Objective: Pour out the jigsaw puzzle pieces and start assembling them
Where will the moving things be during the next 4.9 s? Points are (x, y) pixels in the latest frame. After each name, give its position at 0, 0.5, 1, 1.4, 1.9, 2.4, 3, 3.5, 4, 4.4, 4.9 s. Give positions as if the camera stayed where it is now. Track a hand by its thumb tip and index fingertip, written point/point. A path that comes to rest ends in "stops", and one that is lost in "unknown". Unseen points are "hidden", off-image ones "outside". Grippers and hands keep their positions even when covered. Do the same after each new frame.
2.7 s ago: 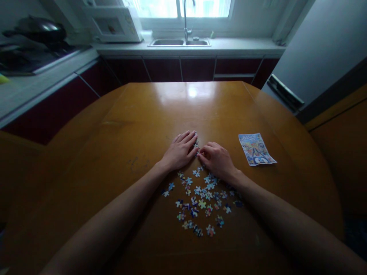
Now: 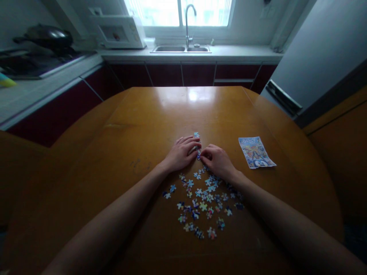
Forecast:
left hand: (198, 152)/(201, 147) (198, 152)/(201, 147) (200, 154)/(201, 147) (198, 151)/(203, 144) (194, 145)/(198, 138) (199, 152)/(201, 141) stops
right hand: (202, 156)/(201, 159) (202, 157)/(201, 161) (203, 158)/(200, 161) (206, 156)/(201, 158) (205, 156)/(200, 158) (203, 158)/(203, 158) (205, 155)/(203, 158) (208, 150)/(203, 147) (209, 149)/(204, 147) (211, 146)/(208, 145) (218, 141)/(215, 141)

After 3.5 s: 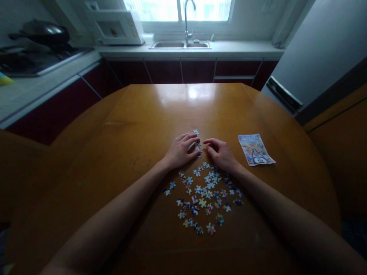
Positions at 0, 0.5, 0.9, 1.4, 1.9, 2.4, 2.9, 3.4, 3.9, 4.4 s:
right hand: (207, 147)/(203, 144) (208, 146)/(204, 144) (211, 143)/(207, 142) (217, 139)/(215, 138) stops

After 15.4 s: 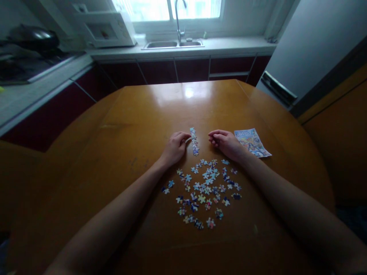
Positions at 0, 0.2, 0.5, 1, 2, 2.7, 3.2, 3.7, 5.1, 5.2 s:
light blue puzzle piece: (194, 196) (194, 196) (194, 196) (194, 196) (194, 196) (194, 196) (194, 196) (194, 196) (191, 193) (190, 186)
right hand: (212, 136)/(211, 136) (213, 137)/(211, 136) (213, 137)/(211, 136) (212, 136)/(211, 136) (213, 137)/(210, 136) (213, 137)/(210, 136) (213, 137)/(211, 136) (213, 137)/(211, 136) (195, 195)/(193, 199) (196, 183)/(194, 188)

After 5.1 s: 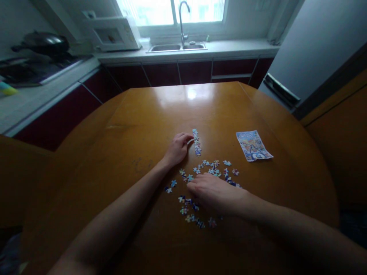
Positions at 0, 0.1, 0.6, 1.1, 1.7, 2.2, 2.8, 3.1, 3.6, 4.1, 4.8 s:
light blue puzzle piece: (193, 192) (192, 186) (198, 158) (199, 158) (198, 157) (198, 157) (198, 157) (198, 157) (198, 157) (198, 157) (198, 166)
pile of loose puzzle pieces: (205, 193) (205, 193) (205, 193) (205, 193) (205, 193) (205, 193) (205, 193) (202, 197) (210, 207) (210, 233) (217, 231)
strip of joined puzzle pieces: (197, 142) (197, 142) (197, 142) (197, 142) (197, 142) (197, 142) (197, 142) (197, 142) (197, 142) (197, 142) (198, 155)
left hand: (187, 141)/(194, 140) (188, 141)/(194, 140) (189, 141)/(195, 140) (190, 141)/(195, 140) (192, 142)/(195, 140) (188, 140)/(193, 136) (185, 142)/(189, 141) (184, 172)/(185, 160) (208, 197)/(208, 175) (197, 184)/(202, 166) (205, 154)/(202, 138)
right hand: (197, 194)/(195, 198) (198, 183)/(196, 188) (197, 155)/(196, 159) (200, 158)/(199, 160) (203, 155)/(200, 159) (210, 149)/(205, 153) (211, 152)/(206, 145) (207, 181)/(202, 163) (209, 200)/(201, 176) (226, 212)/(213, 191) (248, 178)/(230, 176)

